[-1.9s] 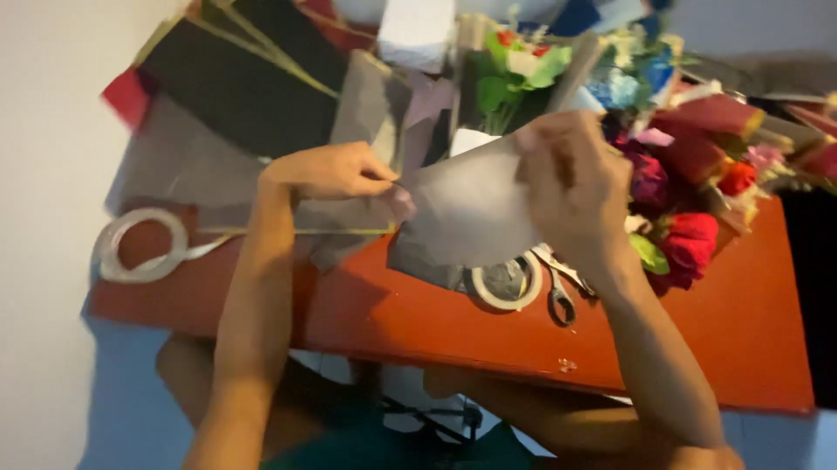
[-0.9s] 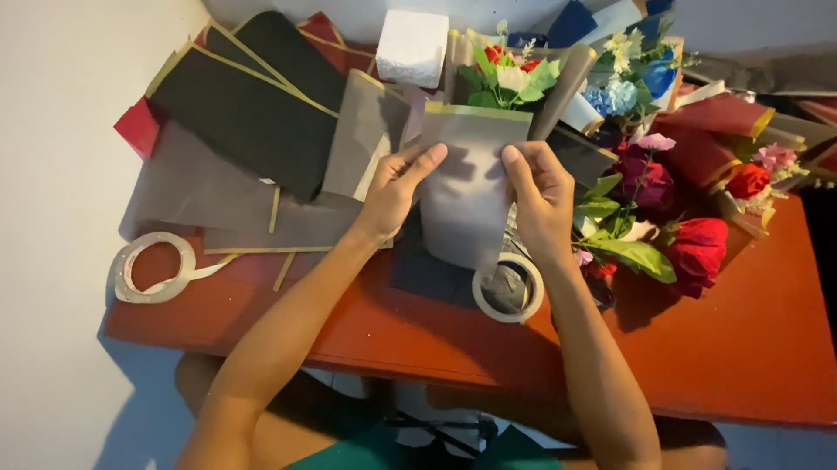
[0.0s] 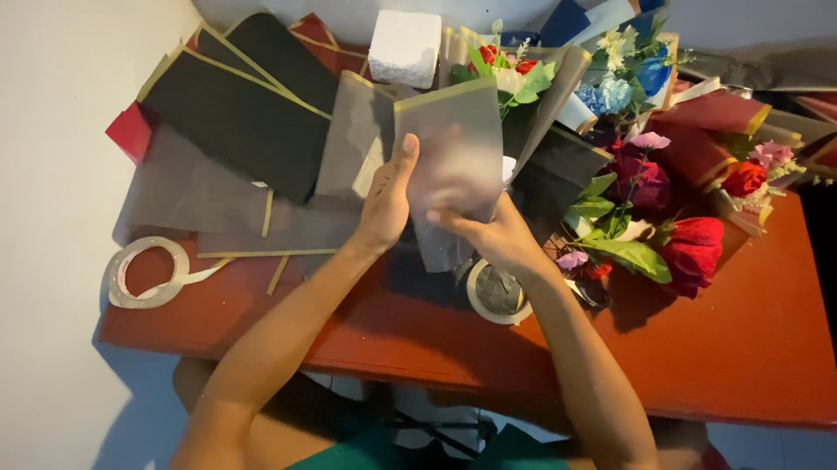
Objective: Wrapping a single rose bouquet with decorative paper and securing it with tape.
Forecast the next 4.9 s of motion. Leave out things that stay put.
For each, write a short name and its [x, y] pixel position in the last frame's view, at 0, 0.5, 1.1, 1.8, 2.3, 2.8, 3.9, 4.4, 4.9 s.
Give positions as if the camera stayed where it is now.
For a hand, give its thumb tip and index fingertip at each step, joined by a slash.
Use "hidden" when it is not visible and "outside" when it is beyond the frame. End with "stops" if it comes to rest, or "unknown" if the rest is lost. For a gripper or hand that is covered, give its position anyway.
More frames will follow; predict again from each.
small translucent gray wrapping sheet with gold edge: [451, 172] [454, 170] [449, 172] [448, 167] [447, 164] [447, 163] [443, 172] [444, 185] [433, 190]
left hand: [406, 137]/[448, 152] [416, 136]/[459, 137] [407, 140]/[453, 146] [408, 135]/[452, 133] [403, 145]/[437, 144] [405, 129]/[454, 143] [426, 144]/[473, 149] [415, 135]/[460, 149] [440, 139]/[452, 178]
right hand: [431, 217]/[435, 185] [426, 216]/[428, 191] [430, 211]/[424, 204] [431, 213]/[428, 200] [431, 209]/[428, 199] [433, 209]/[430, 199] [467, 173]/[500, 127] [484, 167]/[478, 149] [462, 175]/[459, 177]

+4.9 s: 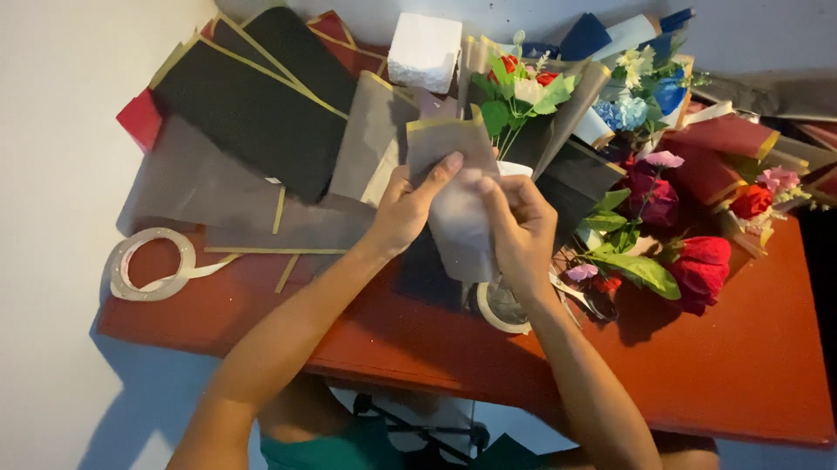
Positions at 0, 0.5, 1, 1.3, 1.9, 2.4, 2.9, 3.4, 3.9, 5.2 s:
small translucent gray wrapping sheet with gold edge: [458, 198] [453, 194] [449, 196] [459, 208] [434, 198] [420, 188] [442, 217] [489, 220] [482, 212] [486, 218]
left hand: [474, 150]/[481, 188] [472, 141]/[483, 138] [446, 138]/[424, 202] [461, 152]/[446, 182] [461, 145]/[457, 140] [434, 118]/[431, 120] [458, 139]/[463, 153] [492, 147]/[483, 164] [475, 167]/[463, 173] [476, 204]/[477, 163]
right hand: [485, 184]/[481, 186] [466, 195]/[489, 173] [464, 195]/[470, 198] [494, 187]/[485, 184] [452, 205]/[445, 223] [443, 238]/[444, 269] [473, 239]/[466, 255] [511, 191]/[518, 209] [518, 188]/[514, 198] [527, 207]/[525, 155]

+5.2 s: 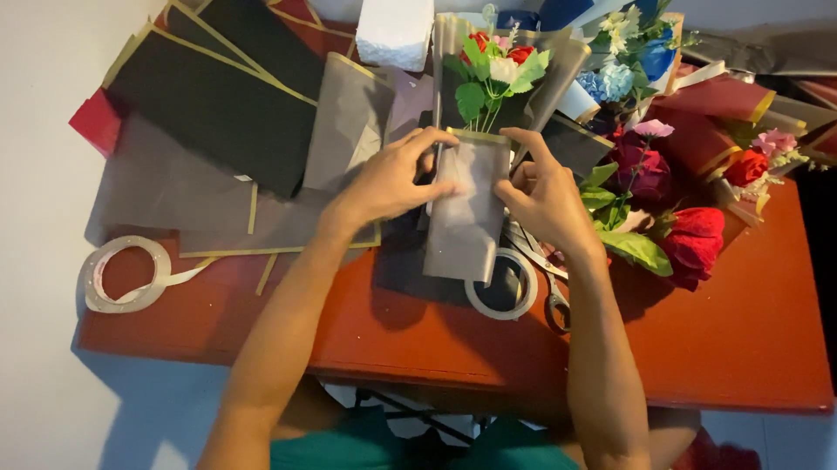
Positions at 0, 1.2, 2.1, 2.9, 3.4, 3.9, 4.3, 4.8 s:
small translucent gray wrapping sheet with gold edge: [467, 205] [468, 199] [473, 184] [466, 197] [462, 208] [464, 196] [471, 184] [464, 182]
red and cream rose bouquet with foam base: [494, 91] [494, 91] [523, 47] [542, 88] [531, 89] [528, 72] [517, 52] [517, 50]
left hand: [456, 190]/[454, 147] [446, 187]/[436, 151] [461, 165]/[424, 150] [457, 178]/[445, 157] [477, 184]/[451, 94] [470, 151]/[459, 104] [455, 137]/[407, 113] [439, 134]/[443, 132]
right hand: [510, 190]/[505, 135] [492, 157]/[517, 165] [521, 149]/[548, 83] [506, 174]/[530, 114] [483, 187]/[495, 136] [484, 176]/[494, 137] [494, 152]/[505, 127] [491, 153]/[507, 127]

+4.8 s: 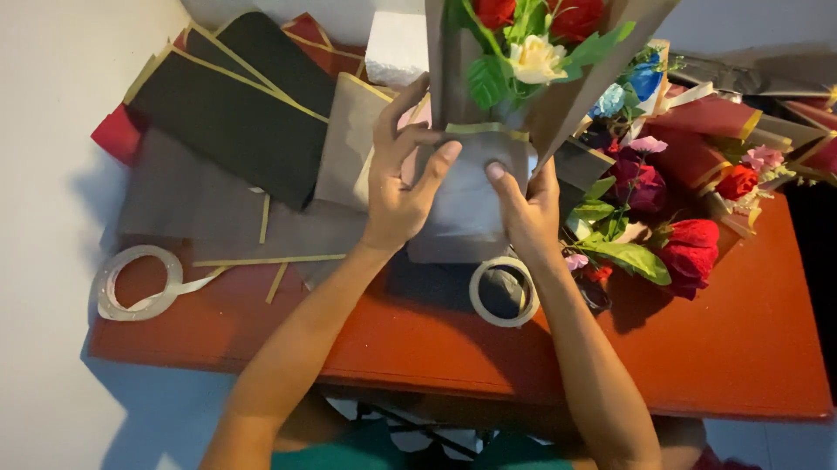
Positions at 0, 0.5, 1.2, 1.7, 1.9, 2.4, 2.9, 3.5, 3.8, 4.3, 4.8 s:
small translucent gray wrapping sheet with gold edge: [471, 195] [491, 174] [480, 182] [478, 185] [479, 184] [485, 188] [489, 186] [482, 171] [485, 172] [502, 163] [501, 160]
red and cream rose bouquet with foam base: [521, 73] [563, 70] [545, 68] [542, 72] [544, 72] [539, 73] [524, 69] [501, 57] [508, 61] [545, 62] [523, 55]
left hand: [449, 149]/[452, 147] [481, 163]/[447, 139] [456, 134]/[456, 140] [452, 138]/[450, 140] [458, 145]/[449, 150] [455, 151]/[448, 165] [452, 150]/[445, 169] [438, 144]/[432, 161] [441, 147]/[435, 165] [450, 150]/[444, 153] [450, 150]/[448, 139]
right hand: [495, 167]/[510, 143] [514, 155]/[536, 133] [503, 151]/[531, 125] [506, 157]/[534, 131] [509, 154]/[534, 128] [541, 149]/[552, 118] [544, 153]/[555, 160] [520, 157]/[526, 159] [520, 161]/[532, 164] [512, 155]/[545, 151] [516, 153]/[544, 147]

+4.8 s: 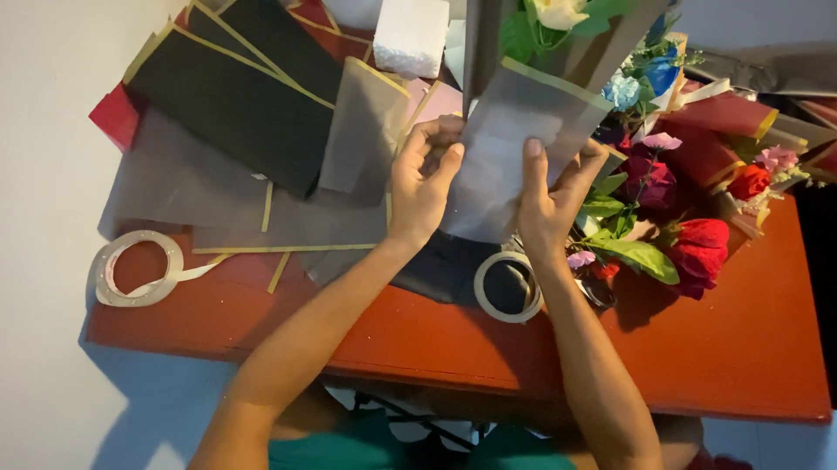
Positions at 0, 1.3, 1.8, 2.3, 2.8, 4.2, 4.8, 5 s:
small translucent gray wrapping sheet with gold edge: [514, 151] [525, 150] [487, 174] [490, 184] [493, 200] [481, 244] [492, 230] [486, 233]
red and cream rose bouquet with foam base: [541, 42] [565, 50] [527, 72] stops
left hand: [460, 140]/[459, 129] [473, 146]/[466, 155] [454, 142]/[455, 145] [444, 150]/[448, 137] [438, 170]/[440, 166] [462, 207]/[461, 219] [423, 219]/[433, 235] [422, 221]/[422, 239]
right hand: [530, 145]/[558, 139] [541, 136]/[562, 147] [570, 128]/[627, 111] [567, 142]/[563, 130] [552, 142]/[551, 144] [505, 180]/[506, 184] [542, 150]/[539, 170] [535, 151]/[532, 175]

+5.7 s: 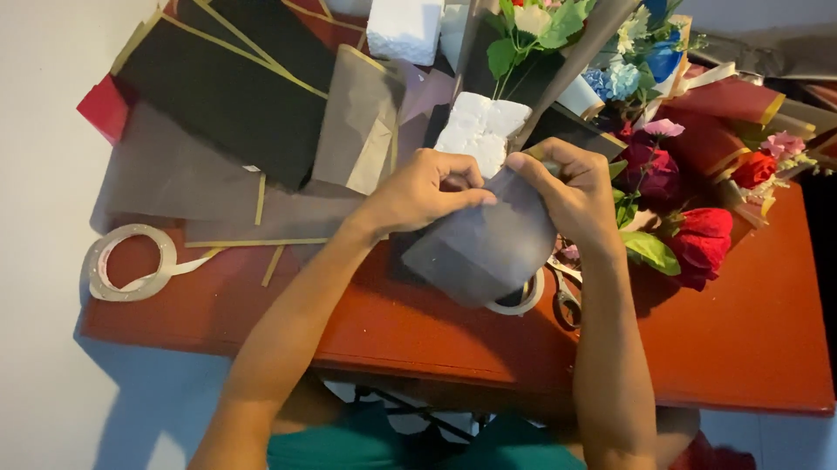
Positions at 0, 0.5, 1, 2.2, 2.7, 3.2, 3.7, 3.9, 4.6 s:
small translucent gray wrapping sheet with gold edge: [487, 239] [495, 220] [505, 223] [476, 235] [477, 229] [468, 207] [469, 199] [465, 190] [469, 190]
red and cream rose bouquet with foam base: [522, 57] [522, 57] [522, 57] [554, 103] [550, 67] [544, 46] [549, 49] [536, 43] [556, 40]
left hand: [491, 198]/[484, 197] [437, 211]/[425, 235] [433, 112]/[422, 128] [482, 163]/[457, 137] [494, 165]/[476, 119] [449, 145]/[460, 91] [475, 152]/[472, 92] [479, 150]/[468, 88] [480, 154]/[480, 114]
right hand: [514, 158]/[517, 168] [554, 132]/[552, 149] [554, 132]/[555, 147] [497, 151]/[496, 162] [496, 156]/[495, 163] [478, 125]/[478, 131] [465, 114]/[478, 114] [463, 110]/[471, 105] [444, 94]/[491, 96]

